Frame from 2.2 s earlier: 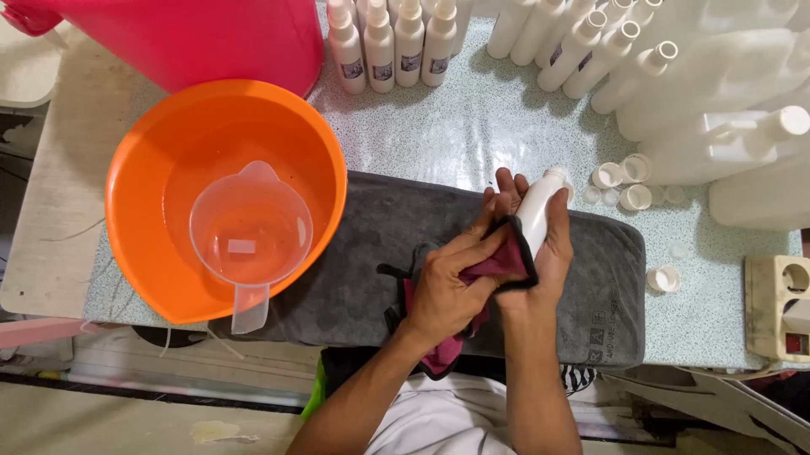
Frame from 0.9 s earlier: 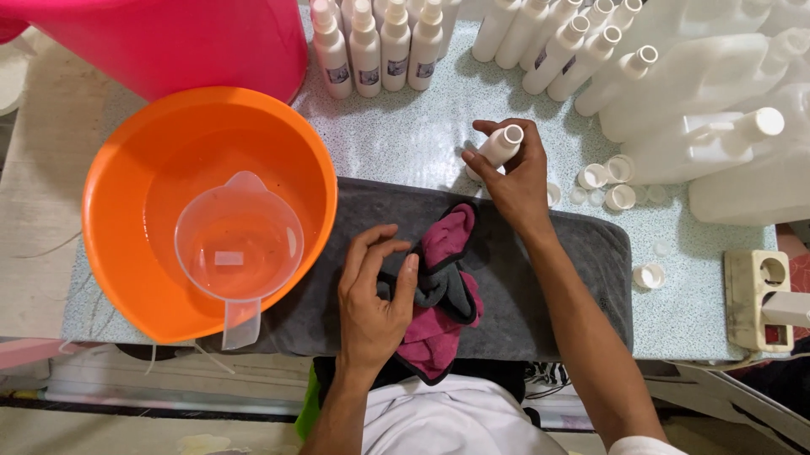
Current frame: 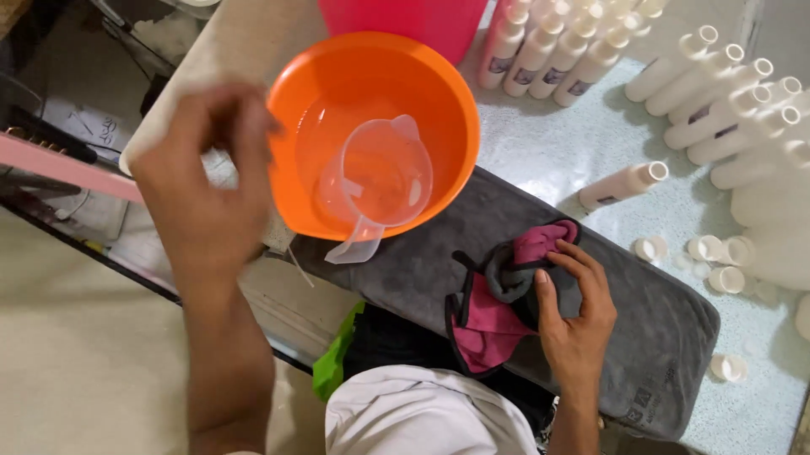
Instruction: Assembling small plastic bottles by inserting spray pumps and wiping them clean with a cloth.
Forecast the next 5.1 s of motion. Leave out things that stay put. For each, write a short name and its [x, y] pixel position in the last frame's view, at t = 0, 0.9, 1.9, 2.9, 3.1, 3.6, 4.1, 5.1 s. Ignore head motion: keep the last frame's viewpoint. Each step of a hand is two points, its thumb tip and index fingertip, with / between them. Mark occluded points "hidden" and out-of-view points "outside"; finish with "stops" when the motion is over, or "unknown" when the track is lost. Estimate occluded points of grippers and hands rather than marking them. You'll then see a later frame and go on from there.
magenta and grey cloth: [506, 291] [501, 293] [509, 294] [568, 318] [548, 311] [531, 317] [554, 294] [492, 277]
white spray pump with tube: hidden hidden [226, 18] [646, 277] [651, 272] [618, 279] [626, 286] [665, 296]
small clear pump cap: hidden hidden outside [670, 272] [675, 266] [639, 279] [652, 299] [689, 287]
left hand: [247, 105]/[261, 99] [265, 103]/[282, 85] [233, 24]/outside [642, 285]/[665, 255] [650, 281]/[675, 254] [636, 282]/[662, 265] [602, 317]/[602, 293] [473, 246]/[445, 254]
right hand: [542, 271]/[547, 256] [529, 276]/[530, 256] [558, 285]/[561, 284] [629, 316]/[615, 278] [597, 311]/[606, 280] [595, 293]/[574, 287] [621, 297]/[613, 272] [672, 312]/[632, 292]

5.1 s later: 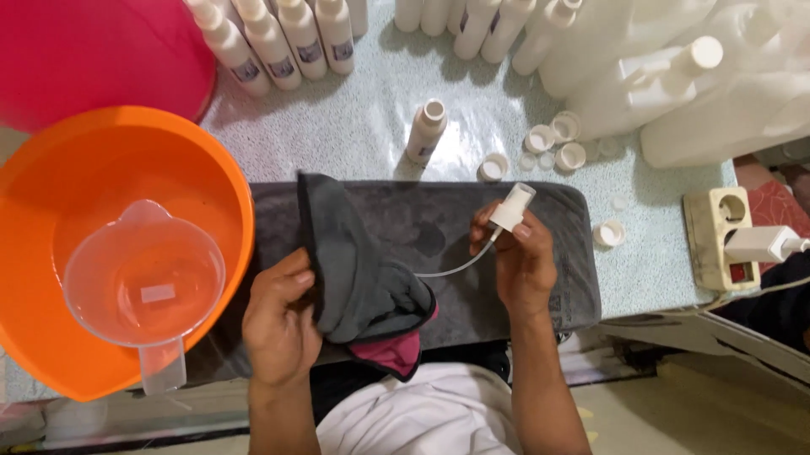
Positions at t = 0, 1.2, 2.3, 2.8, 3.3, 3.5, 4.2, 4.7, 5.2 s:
magenta and grey cloth: [367, 278] [396, 271] [397, 270] [395, 284] [397, 292] [409, 265] [389, 296] [387, 316] [383, 330]
white spray pump with tube: [508, 215] [433, 222] [520, 174] [577, 162] [449, 219] [500, 187] [450, 243] [424, 286] [423, 275]
small clear pump cap: [521, 196] [448, 203] [538, 159] [591, 149] [454, 202] [509, 174] [433, 230] hidden hidden
left hand: [308, 278]/[285, 303] [420, 244]/[425, 243] [422, 269]/[418, 297] [385, 279]/[403, 265] [431, 247]/[426, 269] [442, 269]/[435, 293] [360, 248]/[385, 232] [410, 238]/[396, 287] [409, 237]/[401, 280]
right hand: [517, 229]/[485, 224] [434, 234]/[422, 207] [534, 158]/[490, 177] [576, 154]/[541, 173] [435, 214]/[401, 228] [499, 178]/[465, 194] [431, 252]/[449, 245] [403, 297]/[435, 295] [416, 286]/[438, 279]

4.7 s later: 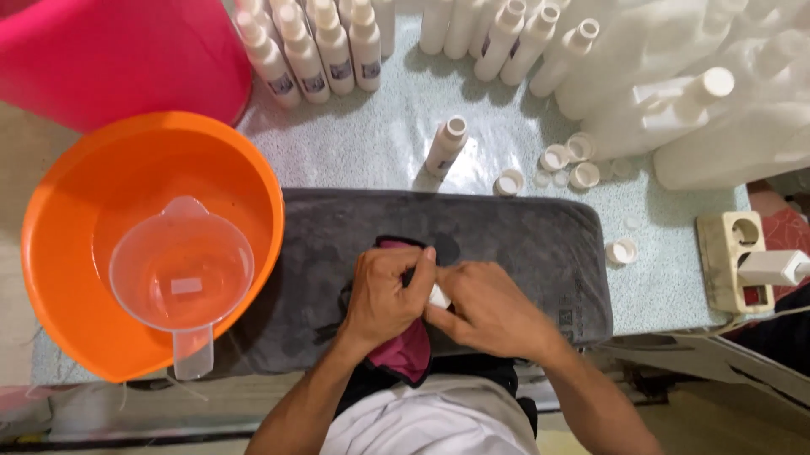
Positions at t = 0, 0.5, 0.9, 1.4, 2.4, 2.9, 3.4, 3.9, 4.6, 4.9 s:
magenta and grey cloth: [402, 322] [397, 338] [400, 337] [397, 342] [397, 311] [397, 317] [394, 306] [393, 310] [396, 321] [401, 324]
white spray pump with tube: [439, 296] [437, 286] [460, 294] [445, 303] [458, 237] [454, 240] [447, 244] stops
small clear pump cap: hidden hidden hidden hidden [395, 247] [405, 252] [421, 258] [424, 261] [436, 258] [443, 270]
left hand: [428, 248]/[412, 295] [426, 248]/[416, 290] [461, 263]/[424, 296] [437, 261]/[421, 306] [388, 210]/[403, 256] [393, 214]/[414, 248] [371, 240]/[388, 234] [370, 259]/[385, 256] [415, 274]/[413, 260] [416, 270]/[417, 262]
right hand: [418, 305]/[449, 306] [430, 297]/[452, 291] [440, 322]/[451, 329] [436, 316]/[458, 304] [446, 254]/[470, 234] [406, 279]/[418, 233] [412, 263]/[423, 242] [410, 274]/[423, 250] [434, 260]/[442, 249] [433, 274]/[443, 265]

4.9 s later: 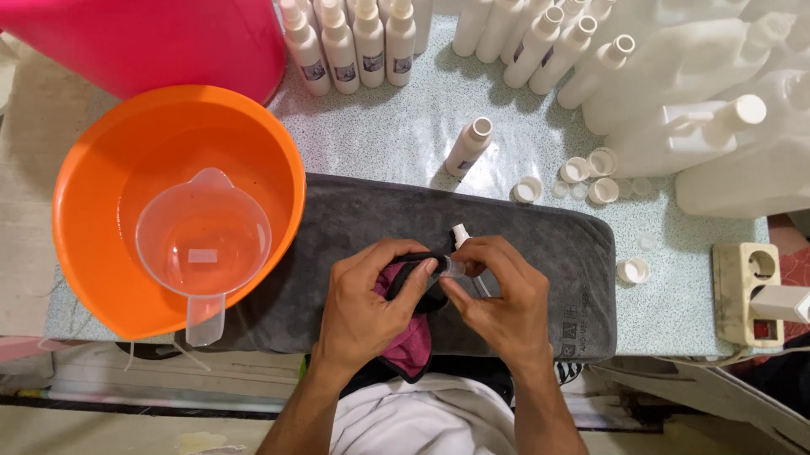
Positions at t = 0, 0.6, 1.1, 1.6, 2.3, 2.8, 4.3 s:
small clear pump cap: [453, 267] [440, 273] [432, 276] [422, 276] [427, 271] stops
left hand: [428, 262]/[429, 255] [415, 280]/[431, 265] [418, 286]/[421, 268] [413, 270]/[416, 263] [407, 274]/[410, 261] [420, 272]/[427, 265] [413, 263]/[420, 261]
right hand: [442, 269]/[454, 262] [429, 281]/[435, 262] [437, 286]/[433, 268] [427, 284]/[428, 266] [429, 281]/[436, 262] [434, 286]/[440, 269] [431, 293]/[421, 245]

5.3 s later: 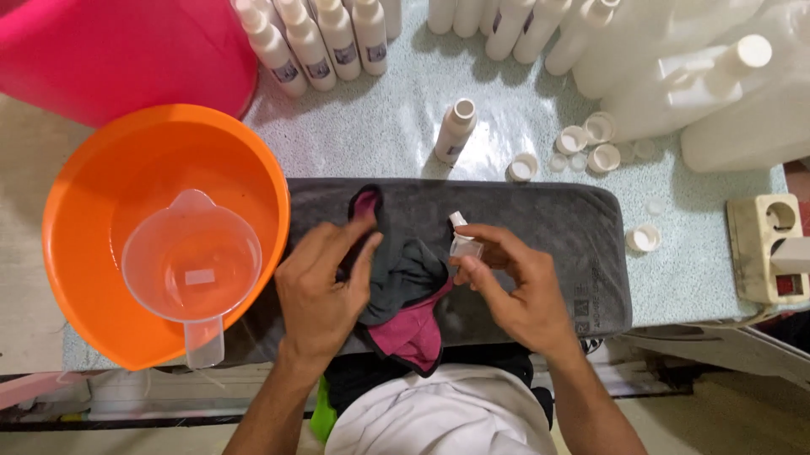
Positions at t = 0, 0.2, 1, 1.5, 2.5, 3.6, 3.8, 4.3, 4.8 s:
magenta and grey cloth: [402, 284] [403, 286] [415, 292] [411, 290] [409, 297] [403, 307] [406, 293] stops
small clear pump cap: [466, 249] [448, 251] hidden hidden hidden [409, 260] [414, 250] stops
left hand: [378, 233]/[376, 219] [373, 233]/[376, 248] [395, 239]/[415, 233] [378, 228]/[397, 218] [381, 227]/[401, 226] [382, 271]/[395, 227] [372, 261]/[367, 222] [396, 256]/[398, 246] [383, 237]/[406, 241]
right hand: [465, 262]/[458, 229] [440, 264]/[440, 228] [410, 283]/[422, 216] [436, 244]/[423, 256] [423, 250]/[420, 227] [413, 269]/[415, 248] [425, 257]/[428, 240] [411, 269]/[414, 257] [402, 262]/[406, 247]

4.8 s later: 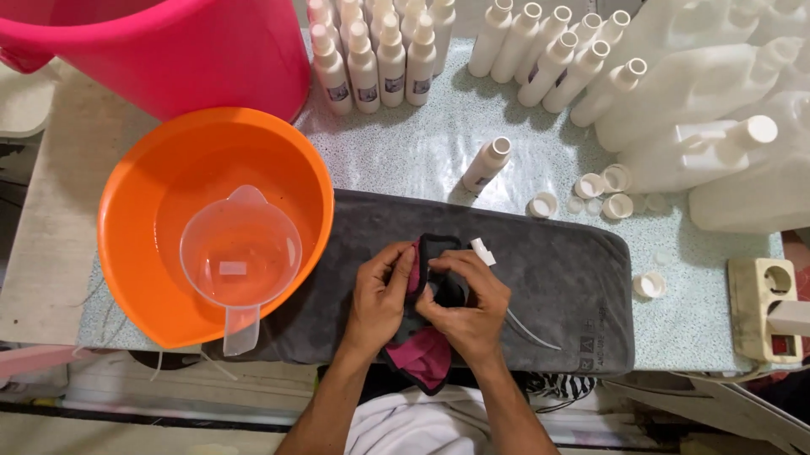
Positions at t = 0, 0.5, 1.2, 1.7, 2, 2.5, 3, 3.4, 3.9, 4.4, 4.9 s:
small clear pump cap: [434, 266] [431, 266] [428, 266] [427, 266] [426, 265] [428, 267] [429, 268] [437, 273] [537, 241] [519, 241] [519, 241]
left hand: [408, 251]/[429, 258] [414, 255]/[417, 254] [417, 256]/[428, 257] [410, 255]/[425, 243] [398, 261]/[419, 261] [415, 261]/[421, 275] [402, 254]/[421, 272] [415, 257]/[434, 282] [358, 242]/[387, 243] [364, 251]/[388, 249] [378, 279]/[382, 252]
right hand: [424, 277]/[431, 262] [428, 272]/[439, 263] [425, 278]/[437, 263] [424, 276]/[429, 258] [423, 275]/[431, 260] [426, 281]/[433, 265] [433, 277]/[438, 264] [432, 281]/[441, 269] [542, 248]/[549, 236] [522, 257]/[530, 223] [469, 263]/[493, 244]

